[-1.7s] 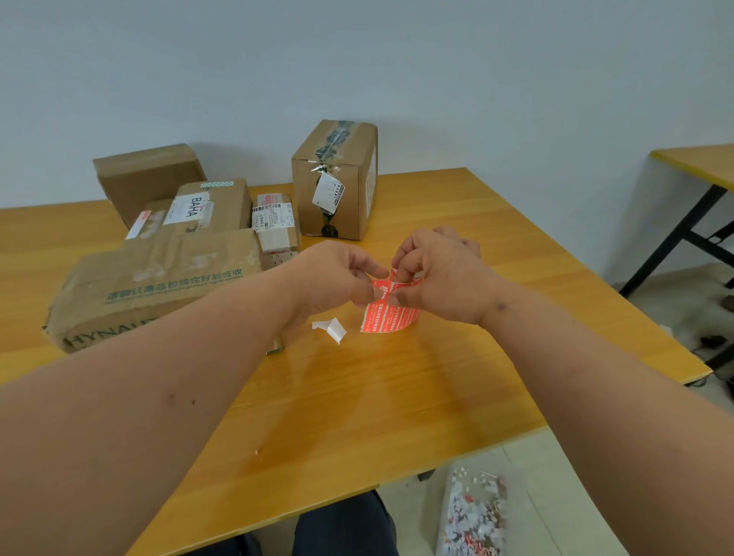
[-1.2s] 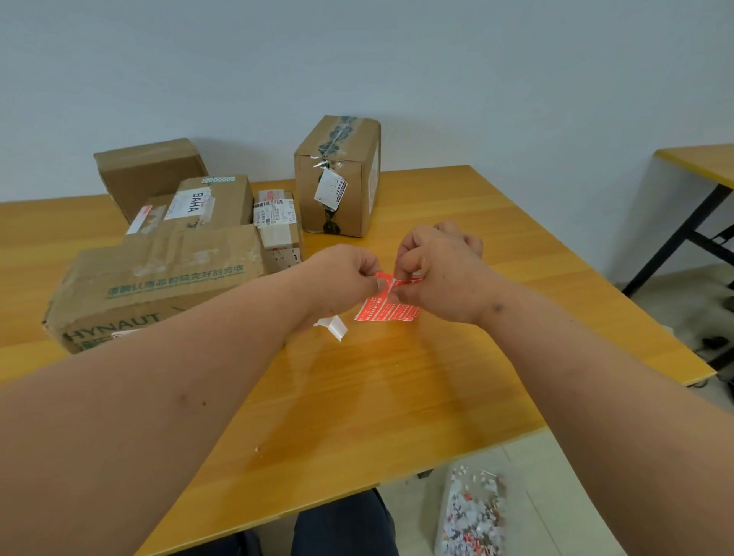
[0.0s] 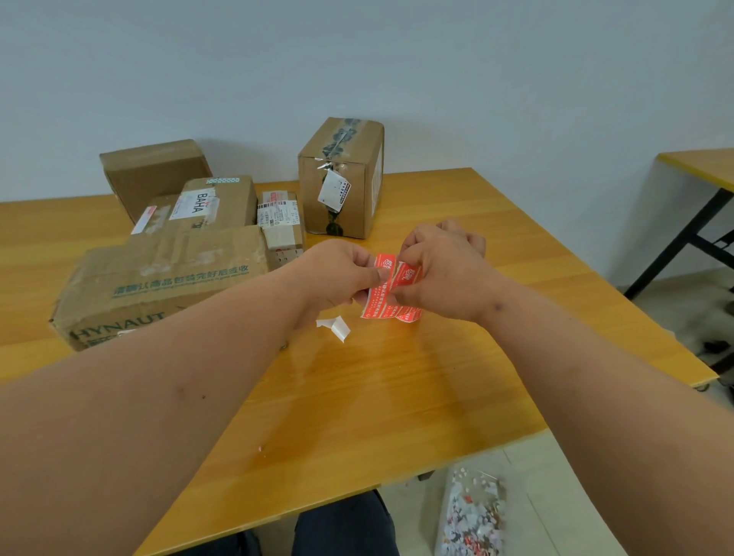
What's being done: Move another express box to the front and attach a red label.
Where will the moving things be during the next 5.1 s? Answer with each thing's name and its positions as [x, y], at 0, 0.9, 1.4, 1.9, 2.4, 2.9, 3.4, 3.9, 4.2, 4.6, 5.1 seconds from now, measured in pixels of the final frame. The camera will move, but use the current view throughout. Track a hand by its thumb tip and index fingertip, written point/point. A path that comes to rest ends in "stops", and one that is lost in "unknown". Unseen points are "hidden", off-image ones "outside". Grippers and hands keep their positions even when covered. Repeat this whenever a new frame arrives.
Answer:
red label: [378, 285] [377, 279] [381, 276] [377, 272] [375, 275] [368, 275] [362, 256] [326, 225] [270, 209] [188, 203] [163, 211]
left hand: [390, 272]/[383, 287] [385, 277]/[383, 286] [390, 280]/[388, 286] [393, 287]/[383, 293] [384, 279]/[381, 283] [382, 285]/[371, 290] [375, 265]/[368, 267] [349, 238]/[338, 235] [297, 222]/[286, 215] [226, 212]/[208, 202] [195, 209]/[131, 179]
right hand: [382, 294]/[397, 286] [382, 292]/[396, 281] [378, 298]/[392, 289] [379, 294]/[399, 294] [382, 299]/[393, 294] [385, 300]/[393, 296] [378, 314]/[396, 296] [342, 264]/[348, 262] [288, 246]/[299, 252] [211, 247]/[214, 256] [181, 243]/[179, 251]

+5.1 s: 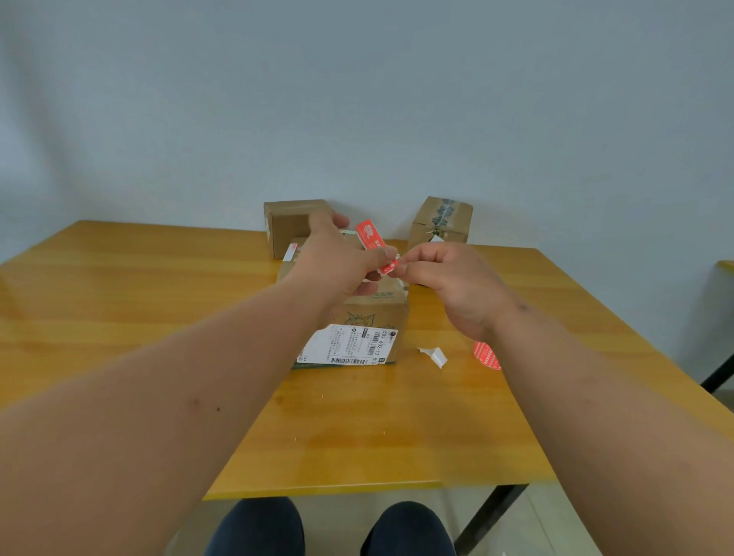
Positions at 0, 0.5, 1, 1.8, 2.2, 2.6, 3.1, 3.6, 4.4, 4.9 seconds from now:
red label: [377, 248] [390, 249] [385, 259] [386, 264] [384, 270] [382, 276] [385, 274] [362, 258] [367, 264] [356, 254]
white label backing strip: hidden hidden hidden hidden hidden hidden [390, 279] [452, 354] [446, 365] [446, 365]
left hand: [395, 249]/[351, 226] [389, 253]/[394, 254] [382, 255]/[385, 263] [382, 260]/[378, 272] [370, 266]/[365, 280] [370, 270]/[363, 285] [368, 268]/[364, 279] [342, 253]/[334, 265] [345, 250]/[345, 264] [315, 237]/[327, 238]
right hand: [389, 268]/[388, 272] [391, 255]/[393, 263] [379, 261]/[384, 270] [380, 264]/[390, 278] [377, 271]/[390, 282] [375, 277]/[385, 286] [392, 279]/[396, 287] [477, 341]/[477, 351] [394, 249]/[391, 256] [378, 253]/[379, 242]

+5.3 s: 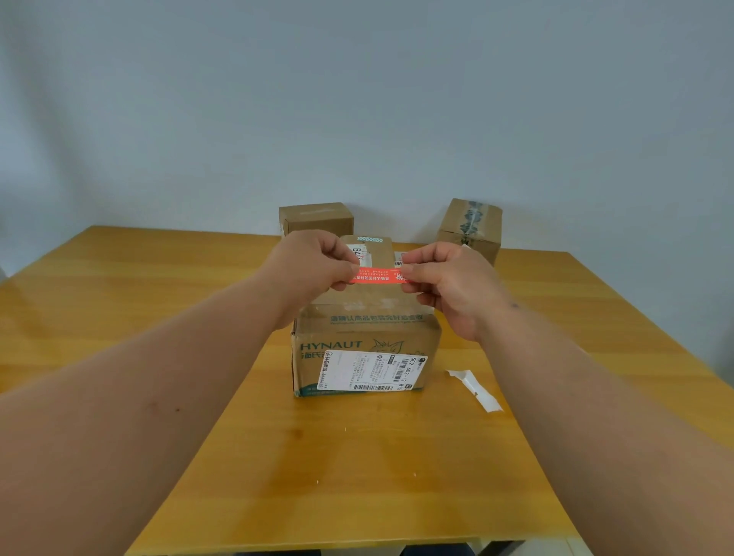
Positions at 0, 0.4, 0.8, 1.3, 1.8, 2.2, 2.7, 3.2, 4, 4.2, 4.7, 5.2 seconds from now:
red label: [377, 276] [372, 294] [373, 300] [371, 303] stops
left hand: [352, 273]/[355, 270] [349, 277]/[352, 283] [352, 285]/[356, 290] [348, 294]/[350, 298] [367, 294]/[348, 296] [366, 295]/[345, 293] [355, 298]/[348, 291] [338, 281]/[343, 278] [353, 303]/[335, 273] [322, 294]/[324, 267] [343, 311]/[319, 279] [344, 309]/[317, 278]
right hand: [400, 275]/[401, 265] [390, 285]/[386, 285] [390, 285]/[384, 289] [384, 290]/[382, 291] [381, 292]/[385, 295] [378, 292]/[388, 293] [381, 298]/[392, 282] [411, 285]/[403, 279] [389, 298]/[400, 281] [403, 296]/[400, 284] [401, 290]/[404, 281] [394, 296]/[402, 280]

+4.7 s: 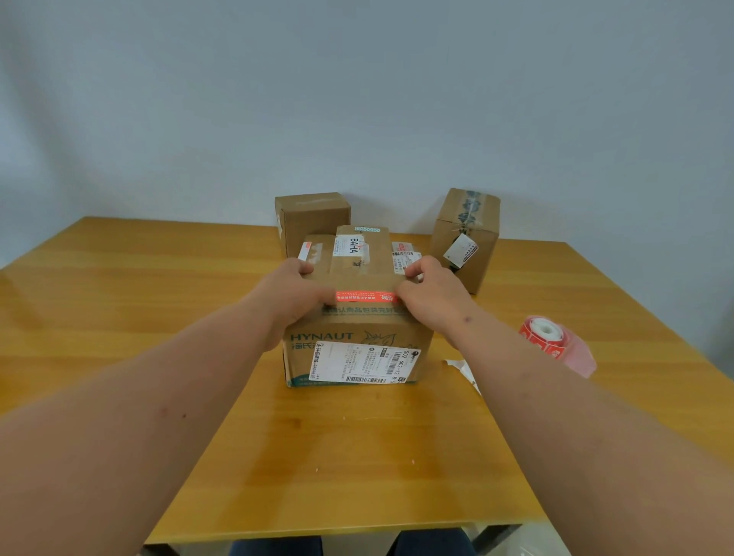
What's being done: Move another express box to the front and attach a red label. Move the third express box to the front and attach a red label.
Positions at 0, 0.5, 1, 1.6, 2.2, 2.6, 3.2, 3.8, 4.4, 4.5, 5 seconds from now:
red label: [366, 296] [366, 296] [366, 296] [269, 297] [256, 219] stops
HYNAUT cardboard box: [358, 326] [358, 326] [355, 325] [247, 328] [259, 249] [251, 249] stops
BAHA cardboard box: [362, 249] [362, 249] [362, 249] [362, 249] [351, 260] [371, 290] [390, 368] [394, 362] [391, 352] [389, 349] [378, 330]
left hand: [341, 300]/[317, 269] [342, 299]/[315, 268] [325, 282]/[314, 268] [270, 272]/[259, 271] [238, 259]/[266, 218] [316, 258]/[323, 223] [370, 333]/[361, 300] [379, 383]/[374, 299] [357, 296]/[350, 308] [357, 291]/[350, 304] [355, 275]/[321, 298]
right hand: [399, 280]/[402, 271] [392, 285]/[400, 270] [406, 280]/[403, 267] [255, 348]/[285, 274] [324, 266]/[360, 239] [362, 316]/[380, 255] [399, 354]/[382, 310] [424, 378]/[407, 309] [414, 301]/[415, 304] [409, 301]/[414, 296] [389, 300]/[412, 304]

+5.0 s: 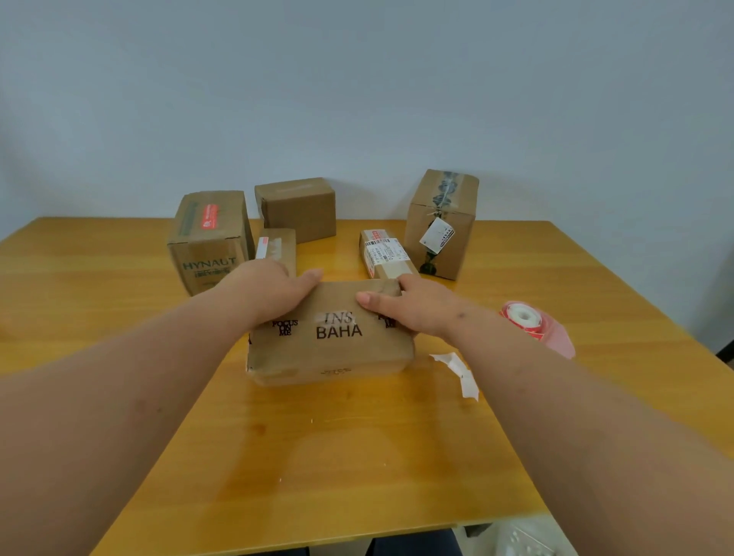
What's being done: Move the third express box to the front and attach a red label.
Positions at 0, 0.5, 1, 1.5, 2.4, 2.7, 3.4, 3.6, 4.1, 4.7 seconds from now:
roll of red labels: [523, 322] [523, 322] [521, 339] [514, 363] [505, 355] [505, 355] [508, 359] [507, 358] stops
BAHA cardboard box: [331, 330] [359, 331] stops
red label: hidden hidden hidden [487, 366] [468, 353] [468, 352] [471, 360] [469, 358] [466, 350] [464, 344]
left hand: [318, 268]/[286, 294] [390, 266]/[388, 250] [457, 292]/[461, 294] [496, 332]/[489, 328] [482, 312]/[473, 327] [478, 313]/[470, 331] [482, 320]/[476, 332] [481, 317]/[470, 332] [481, 313]/[474, 328] [486, 317]/[477, 325]
right hand: [354, 293]/[383, 295] [511, 280]/[492, 266] [561, 342]/[553, 349] [502, 340]/[505, 348] [486, 328]/[493, 333] [482, 327]/[492, 334] [484, 335]/[494, 338] [483, 334]/[488, 335] [480, 329]/[490, 334] [479, 330]/[495, 335]

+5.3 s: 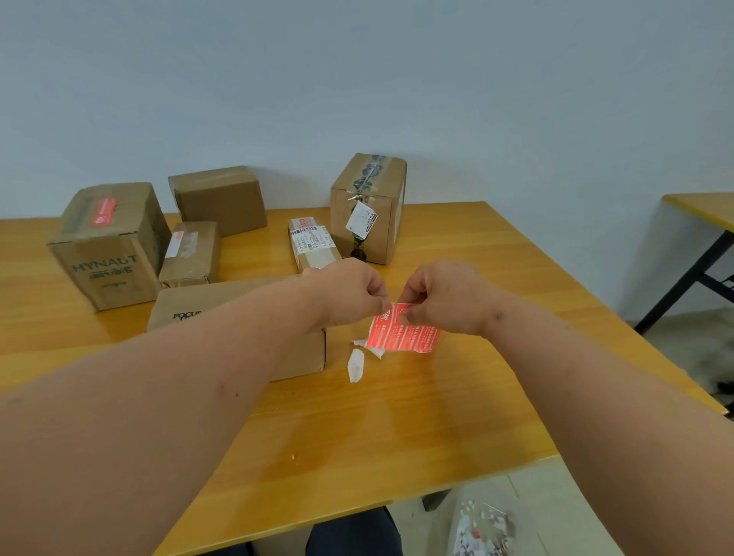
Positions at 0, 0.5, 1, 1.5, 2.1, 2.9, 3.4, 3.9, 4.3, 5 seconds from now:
red label: [380, 327] [381, 327] [379, 325] [377, 322] [378, 314] [382, 310] [386, 302] [385, 302] [387, 296] [369, 272]
left hand: [392, 300]/[385, 309] [396, 299]/[387, 309] [393, 304]/[389, 312] [396, 302]/[386, 308] [392, 299]/[376, 311] [393, 299]/[376, 315] [398, 293]/[371, 309] [394, 300]/[372, 307] [392, 313]/[382, 317] [375, 284]/[364, 293]

